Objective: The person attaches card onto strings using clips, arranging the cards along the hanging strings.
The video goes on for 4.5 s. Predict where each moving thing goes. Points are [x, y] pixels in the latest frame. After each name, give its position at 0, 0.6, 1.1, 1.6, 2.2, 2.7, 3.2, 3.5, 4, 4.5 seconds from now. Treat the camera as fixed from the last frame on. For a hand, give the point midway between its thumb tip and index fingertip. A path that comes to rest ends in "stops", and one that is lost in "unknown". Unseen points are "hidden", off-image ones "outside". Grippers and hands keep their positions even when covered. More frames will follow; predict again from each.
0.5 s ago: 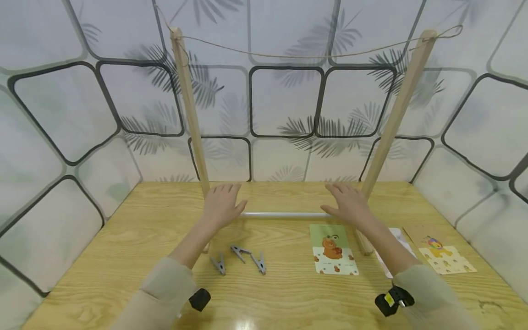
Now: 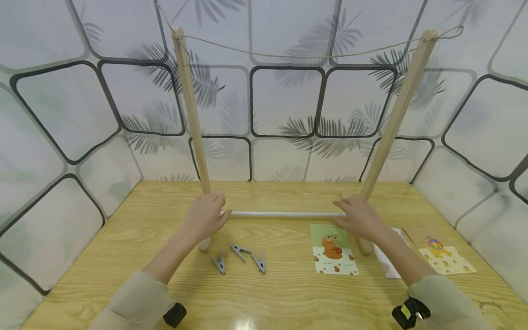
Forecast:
gray clothespin: [220, 265] [220, 265] [220, 265] [221, 265] [221, 266] [223, 262] [224, 260] [224, 259] [226, 245] [223, 235]
left hand: [226, 209] [215, 231] [216, 245] [218, 251] [219, 256] [219, 253] [217, 252] [217, 252] [218, 243] [219, 234]
right hand: [333, 212] [330, 224] [331, 229] [329, 231] [333, 232] [331, 234] [333, 233] [333, 233] [333, 226] [334, 220]

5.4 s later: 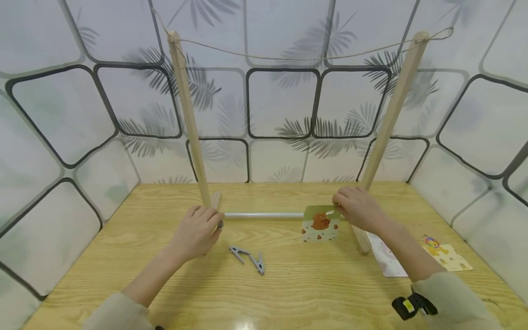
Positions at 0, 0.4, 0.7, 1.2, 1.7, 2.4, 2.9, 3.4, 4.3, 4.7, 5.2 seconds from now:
green bear card: [321, 223] [319, 209] [315, 203] [306, 197] [299, 190] [291, 181] [285, 173] [280, 162] [265, 132] [259, 128] [256, 123]
gray clothespin: [220, 225] [220, 224] [219, 221] [219, 205] [219, 188] [217, 157] [208, 125] [196, 98] [190, 67] [187, 56] [193, 49]
left hand: [221, 224] [221, 224] [220, 219] [219, 204] [220, 187] [217, 156] [207, 123] [192, 96] [185, 62] [175, 48] [183, 45]
right hand: [336, 206] [332, 200] [330, 193] [320, 186] [317, 176] [308, 166] [304, 157] [301, 148] [288, 115] [282, 111] [279, 104]

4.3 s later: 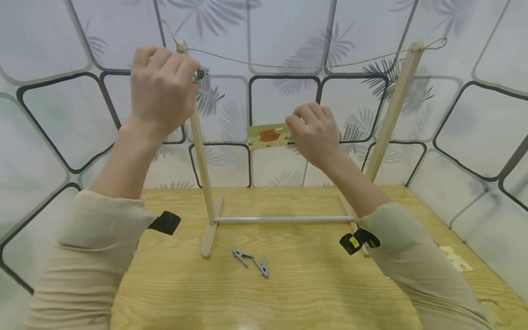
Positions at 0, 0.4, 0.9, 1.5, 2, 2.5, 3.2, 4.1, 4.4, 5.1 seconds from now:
green bear card: [269, 136] [263, 132] [260, 127] [262, 129] [255, 121] [251, 113] [242, 96] [233, 89] [224, 111] [226, 109]
gray clothespin: [199, 74] [197, 64] [202, 58] [204, 58] [208, 59] [213, 63] [215, 63] [219, 64] stops
left hand: [194, 70] [186, 56] [193, 53] [196, 52] [199, 52] [212, 57] [212, 56] [216, 56] [220, 55] [218, 82]
right hand: [291, 120] [285, 116] [283, 110] [284, 109] [278, 101] [275, 93] [264, 79] [253, 70] [251, 73] [260, 94]

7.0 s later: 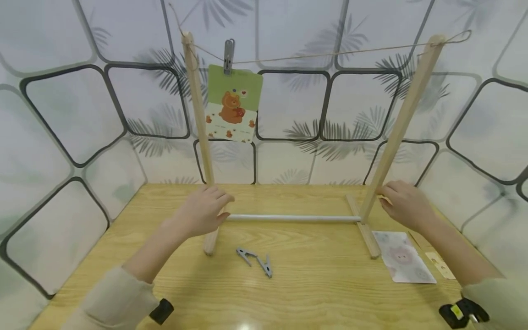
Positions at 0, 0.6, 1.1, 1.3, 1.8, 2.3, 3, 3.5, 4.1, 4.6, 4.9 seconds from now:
pale pink pig card: [402, 256] [402, 256] [402, 256] [404, 256] [404, 255] [405, 255] [403, 246] [405, 241] [388, 233] [363, 222] [338, 216]
gray clothespin: [244, 255] [244, 255] [248, 255] [249, 256] [251, 259] [254, 258] [255, 254] hidden hidden hidden hidden
left hand: [231, 208] [238, 238] [248, 253] [250, 256] [253, 260] [253, 260] [252, 253] [248, 241] [249, 232] [250, 226] [251, 220]
right hand: [378, 198] [390, 222] [392, 236] [395, 241] [393, 241] [397, 239] [403, 226] [402, 217] [398, 204] [375, 200] [361, 198]

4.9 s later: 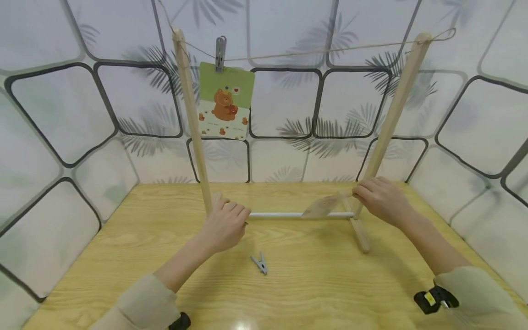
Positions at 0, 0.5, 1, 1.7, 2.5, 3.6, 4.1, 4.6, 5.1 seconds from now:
pale pink pig card: [326, 205] [317, 198] [313, 192] [311, 187] [313, 174] [312, 163] [311, 150] [308, 141] [312, 130]
gray clothespin: hidden [247, 216] [248, 210] [252, 184] [259, 160] [263, 131] [271, 112] [274, 97] [278, 80]
left hand: [246, 218] [247, 212] [249, 203] [253, 182] [260, 155] [259, 121] [263, 102] [268, 80] [270, 72]
right hand: [353, 194] [346, 186] [343, 181] [339, 174] [343, 162] [344, 150] [344, 138] [344, 128] [349, 118]

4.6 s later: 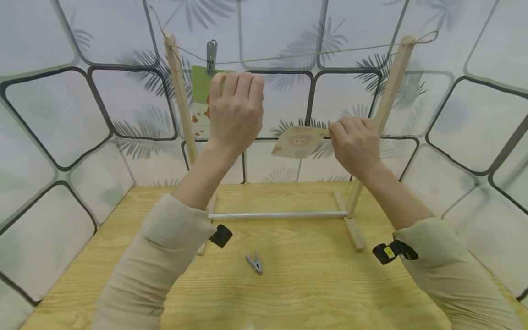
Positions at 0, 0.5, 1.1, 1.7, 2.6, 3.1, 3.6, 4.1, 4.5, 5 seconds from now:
pale pink pig card: [299, 141] [302, 130] [302, 128] [303, 125] [297, 114] [292, 101] [287, 96] [285, 94] [284, 92] [277, 114]
gray clothespin: [264, 98] [267, 82] [262, 68] [264, 61] hidden hidden hidden hidden hidden [277, 59]
left hand: [257, 82] [259, 75] [254, 64] [254, 61] [267, 63] [275, 61] [274, 62] [273, 65] [277, 60] [272, 62]
right hand: [334, 128] [338, 119] [339, 115] [340, 111] [333, 95] [322, 81] [315, 78] [311, 77] [310, 75] [304, 76]

